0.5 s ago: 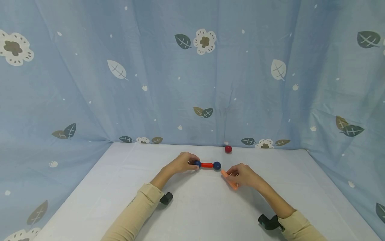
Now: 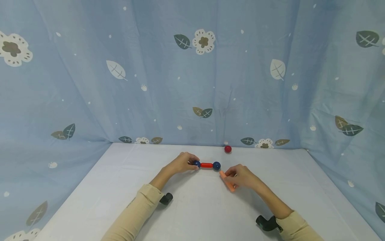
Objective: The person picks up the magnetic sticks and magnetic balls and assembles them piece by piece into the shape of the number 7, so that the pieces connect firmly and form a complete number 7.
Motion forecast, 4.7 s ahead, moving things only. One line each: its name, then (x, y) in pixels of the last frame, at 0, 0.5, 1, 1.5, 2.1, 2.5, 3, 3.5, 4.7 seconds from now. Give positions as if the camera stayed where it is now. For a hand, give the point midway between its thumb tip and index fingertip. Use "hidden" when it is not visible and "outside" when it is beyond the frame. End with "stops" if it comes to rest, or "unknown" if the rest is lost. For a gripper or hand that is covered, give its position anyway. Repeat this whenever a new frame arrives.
long peach magnetic stick: (227, 181) (226, 182) (224, 181) (223, 180) (223, 180) (223, 180) (221, 180) stops

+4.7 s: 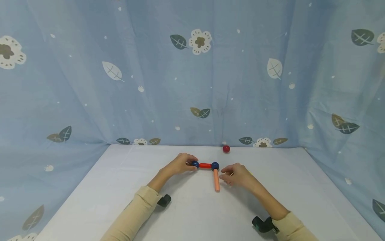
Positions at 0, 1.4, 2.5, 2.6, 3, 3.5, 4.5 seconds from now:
left hand: (196, 166) (195, 163) (207, 177) (209, 179) (214, 182) (217, 182) (220, 186)
right hand: (220, 177) (241, 170) (244, 173) stops

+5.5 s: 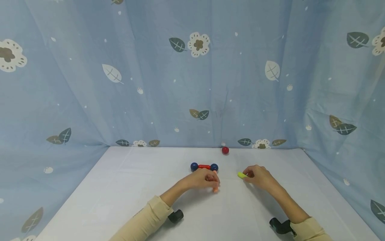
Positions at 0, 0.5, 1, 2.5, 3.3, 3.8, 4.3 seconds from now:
yellow-green magnetic stick: (243, 175) (243, 176) (240, 180) (228, 192) (222, 196) stops
right hand: (244, 179) (243, 180) (240, 184) (227, 195) (221, 198) stops

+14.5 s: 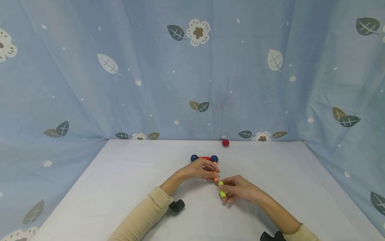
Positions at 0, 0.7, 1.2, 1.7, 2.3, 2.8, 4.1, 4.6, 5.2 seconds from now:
yellow-green magnetic stick: (222, 189) (220, 190) (219, 189) (218, 188) (217, 188) (216, 186) (212, 183) stops
right hand: (217, 187) (217, 192) (217, 192) (216, 189) (215, 190) (214, 188) (210, 184) (214, 183) (224, 171)

